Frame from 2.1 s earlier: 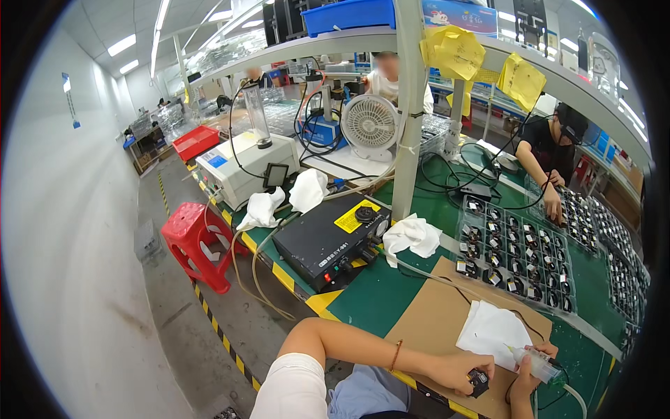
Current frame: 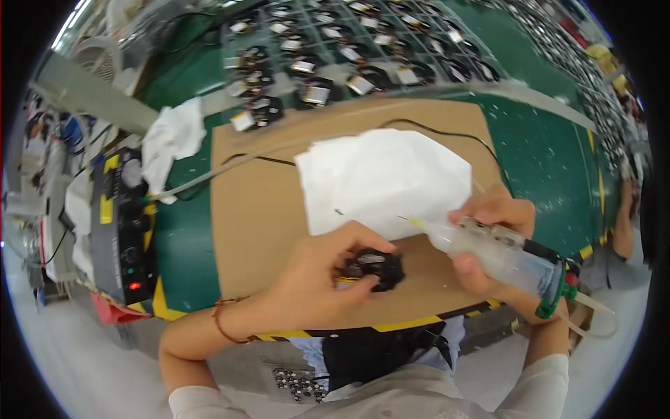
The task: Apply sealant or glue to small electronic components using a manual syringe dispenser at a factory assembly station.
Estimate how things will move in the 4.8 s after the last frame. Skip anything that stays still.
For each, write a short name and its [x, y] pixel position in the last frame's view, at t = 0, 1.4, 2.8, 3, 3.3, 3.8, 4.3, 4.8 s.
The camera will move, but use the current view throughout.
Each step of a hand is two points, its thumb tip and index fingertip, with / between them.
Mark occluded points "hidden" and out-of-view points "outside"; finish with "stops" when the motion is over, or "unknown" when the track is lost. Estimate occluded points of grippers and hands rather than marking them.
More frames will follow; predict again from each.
clear glue syringe with green cap: [497, 258] [454, 335] [459, 334] [457, 334] [461, 333] stops
right hand: [445, 268]/[482, 214] [414, 346]/[442, 314] [415, 344]/[440, 309] stops

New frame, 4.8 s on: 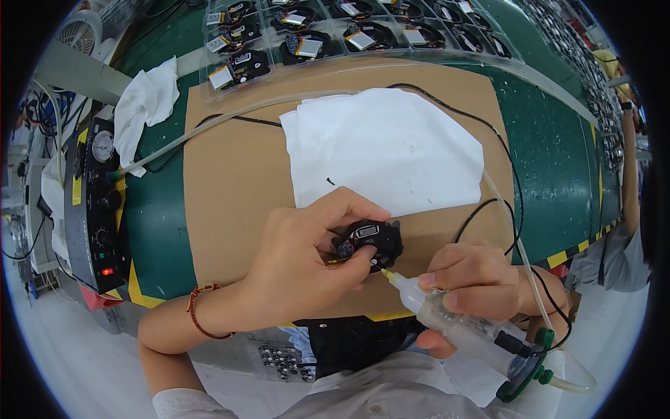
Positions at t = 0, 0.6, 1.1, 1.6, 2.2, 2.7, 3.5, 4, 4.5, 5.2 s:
clear glue syringe with green cap: [466, 327] [490, 321] [471, 319] [471, 319] [471, 321] [471, 318] [499, 302] [508, 228] [482, 235] [478, 232]
black round electronic module with battery: [370, 244] [372, 247] [365, 248] [365, 247] [364, 246] [365, 246] [360, 243] [280, 47] outside [233, 4]
left hand: [364, 255]/[375, 219] [365, 258]/[379, 223] [362, 257]/[375, 222] [362, 256]/[376, 221] [363, 255]/[376, 220] [364, 256]/[377, 220] [361, 251]/[373, 219] [280, 111]/[291, 30] [229, 10]/outside outside
right hand: [413, 342]/[445, 300] [438, 345]/[480, 296] [420, 329]/[451, 288] [419, 329]/[450, 289] [419, 327]/[452, 288] [419, 327]/[454, 286] [437, 318]/[494, 265] [455, 219]/[502, 182] [428, 228]/[480, 196] [418, 226]/[469, 181]

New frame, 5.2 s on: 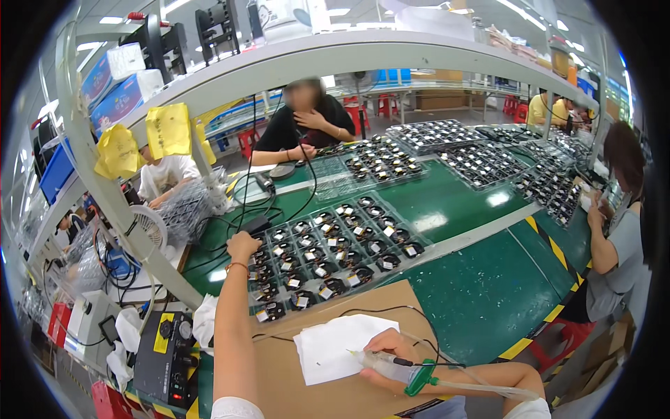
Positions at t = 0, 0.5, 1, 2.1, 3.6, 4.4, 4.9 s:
clear glue syringe with green cap: [394, 368] [392, 364] [395, 357] [384, 379] [388, 406] [381, 416] [381, 416]
black round electronic module with battery: hidden [252, 230] [348, 375] [348, 388] stops
left hand: [259, 245]/[246, 240] [250, 233]/[244, 235] [346, 372]/[346, 359] [350, 386]/[338, 385] [357, 409]/[345, 380] stops
right hand: [361, 374]/[374, 347] [362, 369]/[373, 345] [366, 359]/[374, 334] [363, 382]/[360, 362] outside/[366, 391] outside/[371, 406] outside/[371, 406]

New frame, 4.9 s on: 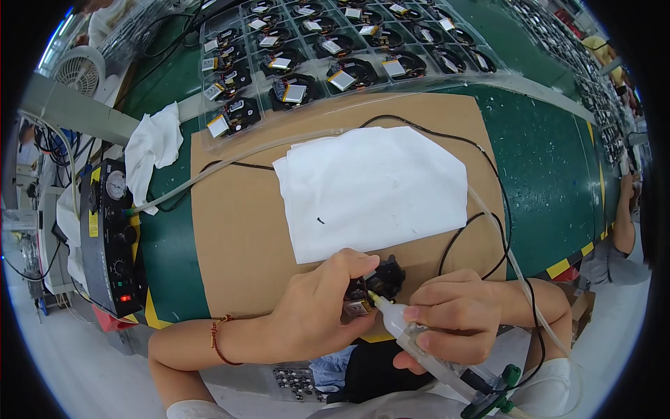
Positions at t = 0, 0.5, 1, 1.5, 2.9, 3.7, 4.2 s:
clear glue syringe with green cap: [435, 358] [431, 355] [433, 357] [434, 357] [444, 347] [459, 334] [463, 331]
right hand: [396, 351]/[425, 341] [395, 348]/[423, 340] [397, 350]/[421, 345] [399, 349]/[425, 343] [402, 347]/[433, 330] [410, 351]/[442, 307] [416, 347]/[442, 306]

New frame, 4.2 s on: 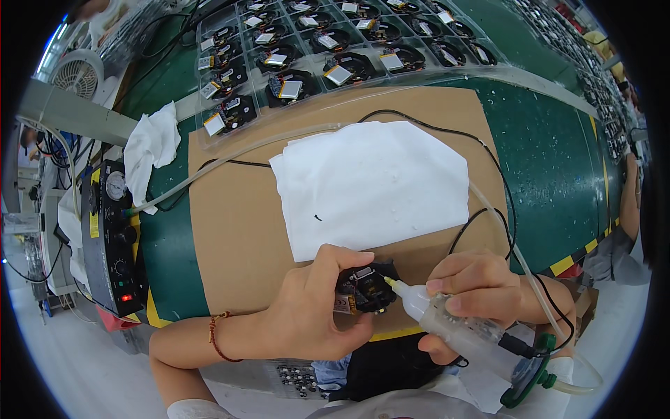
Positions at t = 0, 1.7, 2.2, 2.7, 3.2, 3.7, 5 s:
clear glue syringe with green cap: [464, 332] [462, 331] [465, 327] [464, 330] [460, 333] [461, 332] [464, 347]
black round electronic module with battery: [366, 288] [367, 289] [368, 289] [369, 290] [370, 290] [369, 290] [359, 274]
left hand: [368, 312]/[363, 254] [364, 313]/[372, 258] [361, 313]/[373, 259] [363, 314]/[376, 260] [365, 313]/[378, 260] [363, 313]/[374, 260] [353, 284]/[347, 251]
right hand: [416, 347]/[442, 306] [412, 347]/[440, 306] [413, 346]/[442, 298] [411, 347]/[437, 298] [405, 350]/[433, 302] [408, 349]/[437, 301] [413, 362]/[435, 318]

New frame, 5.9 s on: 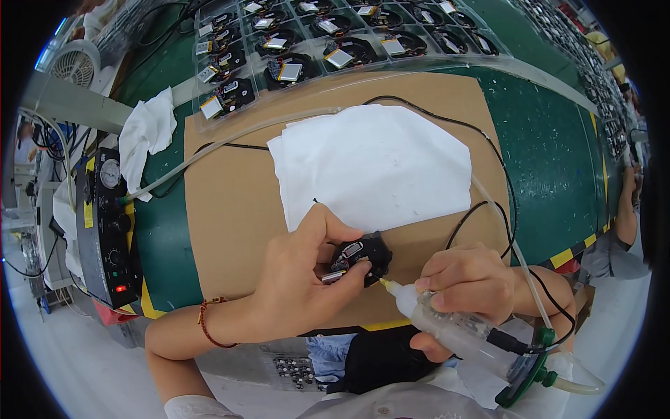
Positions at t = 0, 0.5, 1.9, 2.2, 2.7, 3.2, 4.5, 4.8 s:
clear glue syringe with green cap: [457, 333] [454, 336] [457, 336] [460, 334] [470, 321] [463, 316] stops
right hand: [409, 335]/[436, 298] [407, 337]/[433, 301] [410, 338]/[437, 300] [411, 338]/[439, 299] [417, 337]/[447, 290] [411, 326]/[442, 284] stops

